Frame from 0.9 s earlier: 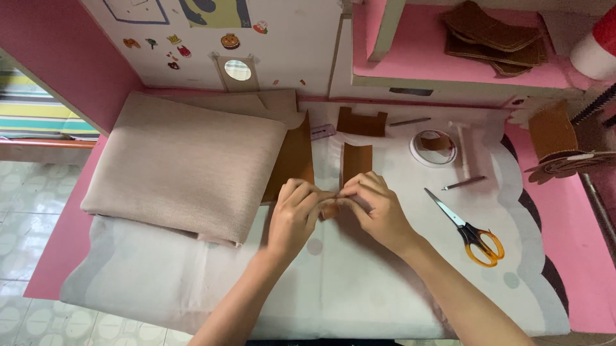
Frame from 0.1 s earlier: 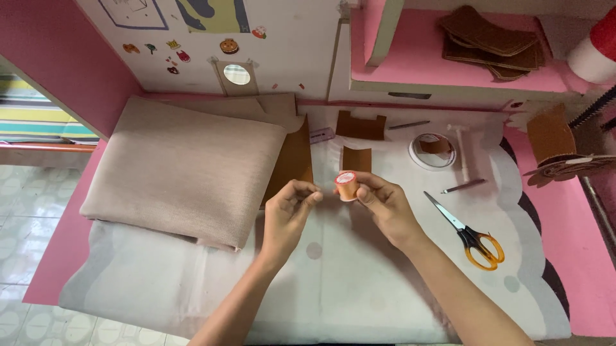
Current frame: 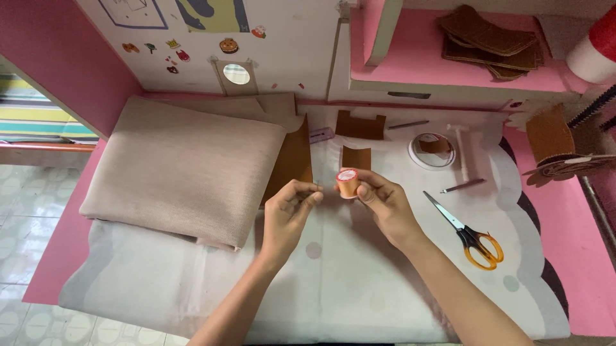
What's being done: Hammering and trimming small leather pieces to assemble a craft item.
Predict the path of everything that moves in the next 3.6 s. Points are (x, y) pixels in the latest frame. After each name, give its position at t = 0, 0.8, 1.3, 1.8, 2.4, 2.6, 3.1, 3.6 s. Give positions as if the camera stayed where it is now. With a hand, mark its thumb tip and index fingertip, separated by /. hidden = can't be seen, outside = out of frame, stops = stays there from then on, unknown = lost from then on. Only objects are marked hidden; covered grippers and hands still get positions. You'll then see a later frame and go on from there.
small spool of orange thread: (347, 184) (339, 198) (347, 190) (354, 189) (366, 177) (370, 175) (387, 180) (383, 184)
left hand: (320, 194)/(320, 194) (329, 199)/(331, 192) (317, 193)/(319, 197) (312, 191)/(315, 196) (307, 188)/(311, 193) (307, 187)/(310, 191) (337, 209)/(336, 209) (341, 212)/(337, 203)
right hand: (356, 186)/(345, 172) (331, 210)/(340, 186) (353, 192)/(341, 179) (361, 177)/(346, 182) (369, 168)/(362, 173) (373, 166)/(367, 172) (374, 187)/(385, 177) (384, 184)/(394, 162)

